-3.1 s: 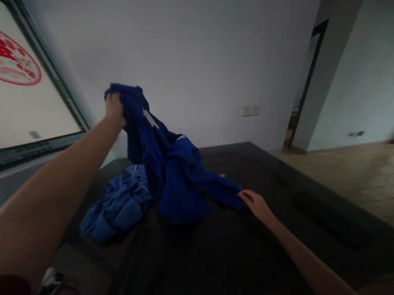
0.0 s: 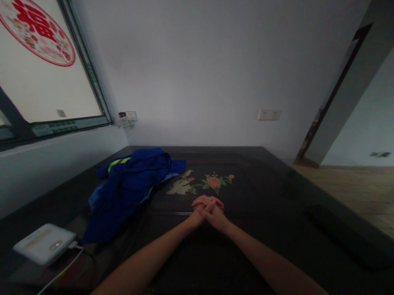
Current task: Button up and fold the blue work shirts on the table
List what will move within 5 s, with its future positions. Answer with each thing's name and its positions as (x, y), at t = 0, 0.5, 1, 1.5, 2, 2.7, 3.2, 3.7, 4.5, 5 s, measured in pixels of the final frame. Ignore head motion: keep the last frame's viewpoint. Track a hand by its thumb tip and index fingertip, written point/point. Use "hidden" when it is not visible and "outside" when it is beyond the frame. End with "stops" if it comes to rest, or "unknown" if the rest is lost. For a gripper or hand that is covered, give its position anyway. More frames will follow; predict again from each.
right hand: (199, 209)/(192, 207) (198, 209)/(193, 206) (198, 209)/(192, 206) (199, 209)/(193, 206) (199, 209)/(193, 206) (198, 209)/(193, 205) (199, 209)/(193, 205) (199, 209)/(193, 205) (200, 206)/(197, 191) (181, 178)/(180, 169)

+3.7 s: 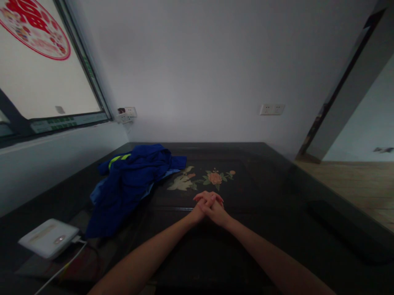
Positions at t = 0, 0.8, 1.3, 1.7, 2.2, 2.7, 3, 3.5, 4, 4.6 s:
dark blue work shirt with reflective stripes: (133, 178) (133, 178) (133, 178) (135, 177) (142, 171) (168, 166) (195, 174) (221, 207) (225, 214) (227, 214)
right hand: (199, 204)/(194, 201) (200, 202)/(197, 187) (181, 174)/(180, 165) (159, 174)/(156, 163) (162, 172)/(159, 172) (191, 158)/(187, 158) (223, 168)/(220, 170) (272, 218)/(265, 212) (267, 194)/(263, 185) (251, 201)/(248, 192)

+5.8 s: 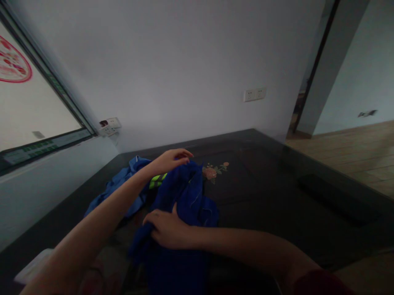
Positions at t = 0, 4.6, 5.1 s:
dark blue work shirt with reflective stripes: (179, 205) (189, 187) hidden
left hand: (189, 160)/(191, 158) (79, 67)/(83, 80) outside
right hand: (152, 231)/(144, 228) (245, 84)/(256, 93) (247, 139)/(283, 174)

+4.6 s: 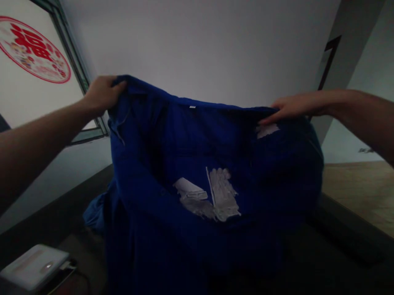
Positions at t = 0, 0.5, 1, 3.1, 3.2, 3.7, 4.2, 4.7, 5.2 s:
dark blue work shirt with reflective stripes: (200, 197) hidden hidden hidden hidden (214, 177) (233, 195) (246, 221) (249, 219)
left hand: (124, 85)/(122, 93) (120, 10)/(122, 34) outside/(120, 5) unknown
right hand: (256, 114)/(264, 122) (259, 162)/(288, 195) (231, 220)/(224, 217) unknown

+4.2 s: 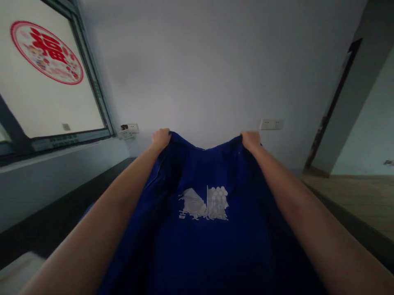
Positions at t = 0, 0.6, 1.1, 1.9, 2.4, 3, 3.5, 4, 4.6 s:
dark blue work shirt with reflective stripes: (203, 229) (206, 254) (208, 253) (208, 253) (200, 244) (199, 248) (215, 244) (213, 246) (211, 247)
left hand: (171, 135)/(168, 134) (197, 210)/(199, 198) (199, 208)/(199, 197) (185, 192)/(187, 186) (104, 223)/(93, 226) (127, 196)/(123, 199) outside/(260, 293) (137, 243)/(136, 229) (157, 227)/(163, 210)
right hand: (244, 137)/(242, 137) (217, 216)/(216, 201) (216, 211)/(215, 200) (215, 203)/(213, 194) outside/(212, 264) outside/(209, 267) (239, 245)/(233, 225) (238, 287)/(231, 247) outside/(227, 266)

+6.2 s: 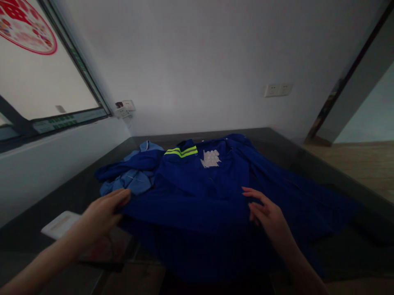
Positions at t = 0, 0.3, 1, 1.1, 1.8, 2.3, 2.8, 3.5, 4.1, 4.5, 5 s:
dark blue work shirt with reflective stripes: (209, 203) (212, 202) (217, 200) (217, 200) (213, 201) (215, 201) (208, 200) (208, 200) (207, 205) (206, 205) (201, 203)
right hand: (249, 203)/(243, 196) (243, 215)/(236, 212) (285, 209)/(276, 205) (298, 208)/(289, 203) (289, 178)/(291, 173) (292, 182)/(281, 175) (207, 235)/(195, 221) (214, 272)/(198, 247) (273, 197)/(273, 193) (281, 201)/(283, 200) (342, 124)/(339, 124)

